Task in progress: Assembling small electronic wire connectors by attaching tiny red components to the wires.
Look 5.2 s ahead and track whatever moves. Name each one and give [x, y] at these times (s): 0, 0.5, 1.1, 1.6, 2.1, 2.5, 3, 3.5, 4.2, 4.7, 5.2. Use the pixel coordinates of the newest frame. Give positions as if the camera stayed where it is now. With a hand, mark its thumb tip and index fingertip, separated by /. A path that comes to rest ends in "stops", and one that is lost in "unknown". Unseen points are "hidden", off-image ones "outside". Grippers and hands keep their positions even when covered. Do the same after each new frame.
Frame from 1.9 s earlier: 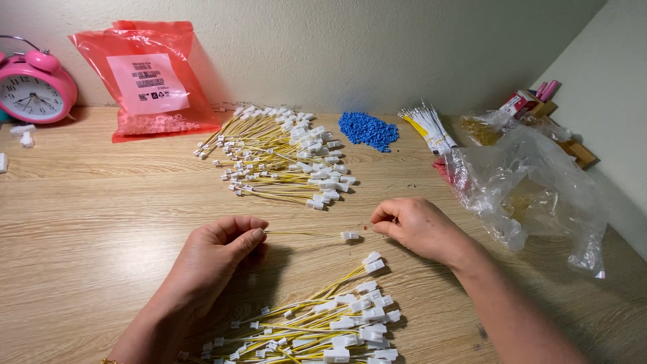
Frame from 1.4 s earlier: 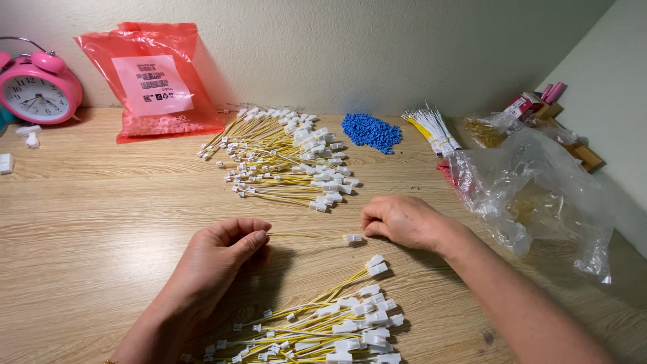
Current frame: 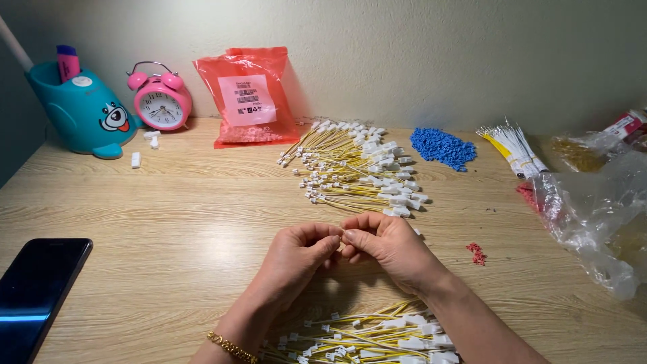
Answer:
yellow wire with white connectors: [346, 234] [348, 237] [346, 240] [344, 240] [349, 245] [360, 255] [345, 241] [347, 240] [345, 244] [345, 241] [367, 238]
left hand: [341, 241]/[348, 246] [340, 241]/[347, 240] [342, 236]/[347, 239] [339, 235]/[341, 243] [340, 234]/[337, 248] [342, 240]/[335, 260] [339, 236]/[339, 241] [335, 232]/[341, 242] [338, 239]/[337, 247] stops

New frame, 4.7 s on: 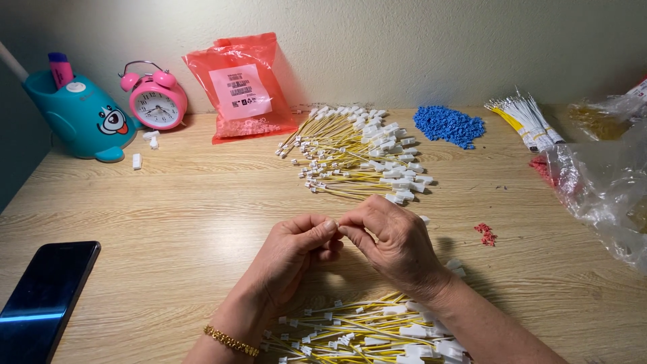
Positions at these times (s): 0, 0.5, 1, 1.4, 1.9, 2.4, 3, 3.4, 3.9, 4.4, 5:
yellow wire with white connectors: [342, 230] [365, 225] [361, 224] [358, 223] [358, 222] [362, 222] [364, 209] stops
yellow wire with white connectors: hidden hidden hidden hidden [391, 300] [401, 299] [388, 255] [393, 237] [389, 233] [370, 216] [371, 213]
left hand: [335, 224]/[338, 234] [338, 225]/[339, 237] [336, 221]/[337, 225] [322, 209]/[313, 202] [324, 214]/[323, 207] [328, 218]/[329, 212] [330, 217]/[356, 227] [334, 222]/[351, 230] [346, 232]/[347, 249] [325, 222]/[329, 230] [329, 221]/[338, 221]
right hand: [340, 226]/[342, 224] [348, 224]/[341, 225] [341, 224]/[335, 220] [376, 307]/[382, 301] [421, 277]/[425, 277] [409, 294]/[426, 293] [403, 253]/[404, 255] [408, 237]/[411, 249] [403, 234]/[406, 242] [404, 283]/[414, 259] [507, 251]/[492, 229]

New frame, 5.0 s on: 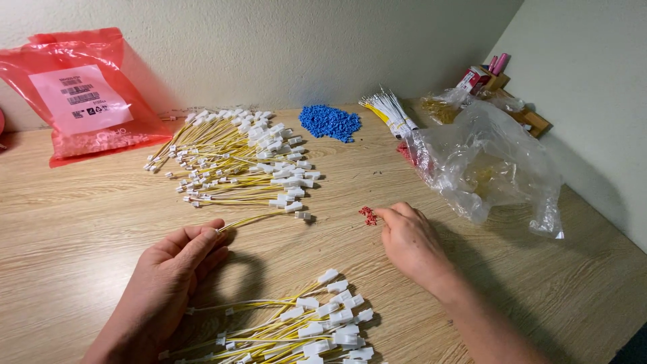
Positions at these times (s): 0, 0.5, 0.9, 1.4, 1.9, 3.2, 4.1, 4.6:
yellow wire with white connectors: [260, 215] [263, 215] [262, 217] [262, 218] [262, 218] [245, 225] [232, 237] [226, 237]
left hand: [214, 233]/[225, 231] [213, 233]/[225, 227] [216, 234]/[227, 230] [220, 230]/[227, 238] [223, 231]/[228, 240] [227, 232]/[229, 243] [224, 237]/[232, 236] [228, 237]/[228, 247]
right hand: [387, 226]/[375, 209] [366, 229]/[358, 225] [361, 226]/[350, 223] [346, 234]/[349, 233] [356, 231]/[356, 228] [256, 232]/[256, 240] [228, 238]/[224, 232] [220, 244]/[209, 230]

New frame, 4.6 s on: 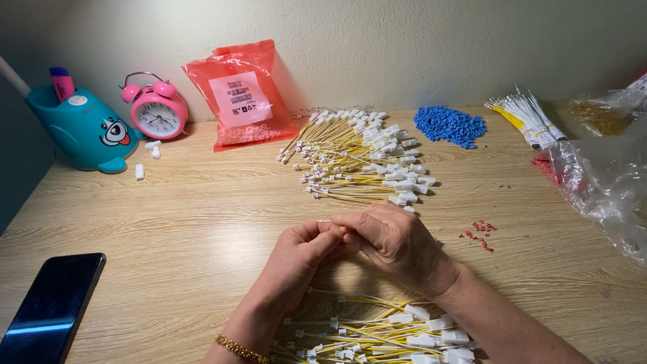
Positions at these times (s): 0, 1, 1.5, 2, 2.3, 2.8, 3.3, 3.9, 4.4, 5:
yellow wire with white connectors: [346, 232] [341, 232] [362, 233] [364, 233] [364, 241] [360, 230] [347, 229] [342, 238] stops
yellow wire with white connectors: [366, 297] [366, 297] [366, 297] [366, 297] [366, 297] [366, 297] [352, 296] [377, 249] [378, 250] [378, 238]
left hand: [344, 231]/[343, 240] [341, 228]/[343, 236] [340, 230]/[340, 242] [340, 230]/[343, 239] [343, 235]/[336, 245] [341, 228]/[342, 236] [322, 208]/[316, 210] [317, 223]/[334, 218] [334, 237]/[343, 238] [327, 236]/[325, 247]
right hand: [343, 237]/[334, 223] [347, 231]/[343, 228] [342, 233]/[338, 230] [345, 232]/[345, 231] [343, 241]/[339, 236] [347, 230]/[343, 232] [352, 300]/[361, 288] [390, 249]/[396, 261] [392, 250]/[390, 255] [431, 195]/[425, 189]

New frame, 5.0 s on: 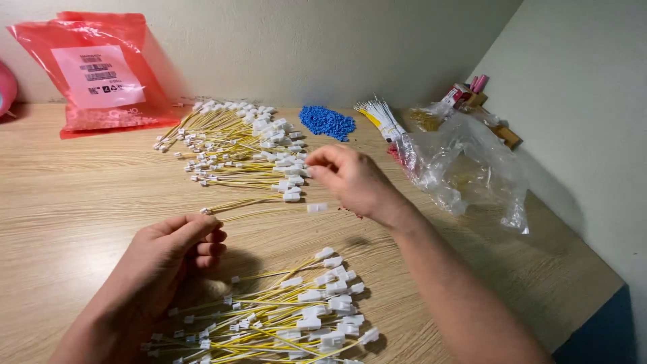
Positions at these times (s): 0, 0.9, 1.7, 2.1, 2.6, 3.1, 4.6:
yellow wire with white connectors: [267, 211] [260, 217] [236, 228] [237, 234] [259, 248] [260, 247] [244, 243]
left hand: [216, 219]/[214, 231] [223, 220]/[221, 231] [231, 222]/[234, 217] [230, 220]/[234, 220] [230, 221]/[234, 227] [222, 218]/[225, 221] [219, 220]/[223, 218]
right hand: [312, 172]/[307, 168] [326, 197]/[328, 200] [236, 213]/[236, 221] [230, 217]/[233, 217] [224, 218]/[223, 217] [228, 204]/[224, 205] [213, 224]/[211, 213]

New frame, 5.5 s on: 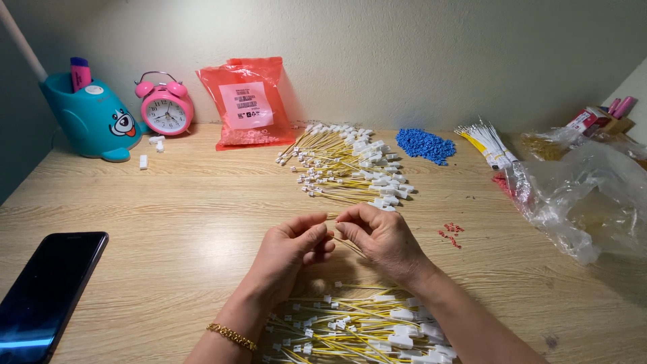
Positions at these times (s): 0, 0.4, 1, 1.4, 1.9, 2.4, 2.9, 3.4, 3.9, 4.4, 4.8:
yellow wire with white connectors: [356, 250] [334, 234] [353, 234] [353, 238] [335, 240] [355, 231] [341, 217] [350, 214] stops
yellow wire with white connectors: [380, 287] [380, 287] [380, 287] [380, 287] [380, 287] [380, 287] [380, 287] [358, 253] [354, 235] [369, 239] [362, 226]
left hand: [324, 229]/[325, 218] [325, 222]/[331, 222] [325, 229]/[331, 237] [326, 231]/[331, 238] [331, 231]/[335, 239] [328, 228]/[332, 235] [312, 216]/[303, 201] [329, 225]/[333, 219] [335, 238]/[340, 245] [329, 232]/[334, 240] [316, 219]/[322, 231]
right hand: [339, 227]/[338, 226] [332, 227]/[330, 224] [336, 233]/[335, 231] [335, 235]/[333, 235] [331, 238]/[329, 237] [339, 233]/[335, 229] [341, 227]/[334, 216] [363, 257]/[370, 261] [356, 238]/[363, 239] [386, 255]/[377, 232] [470, 234]/[464, 230]

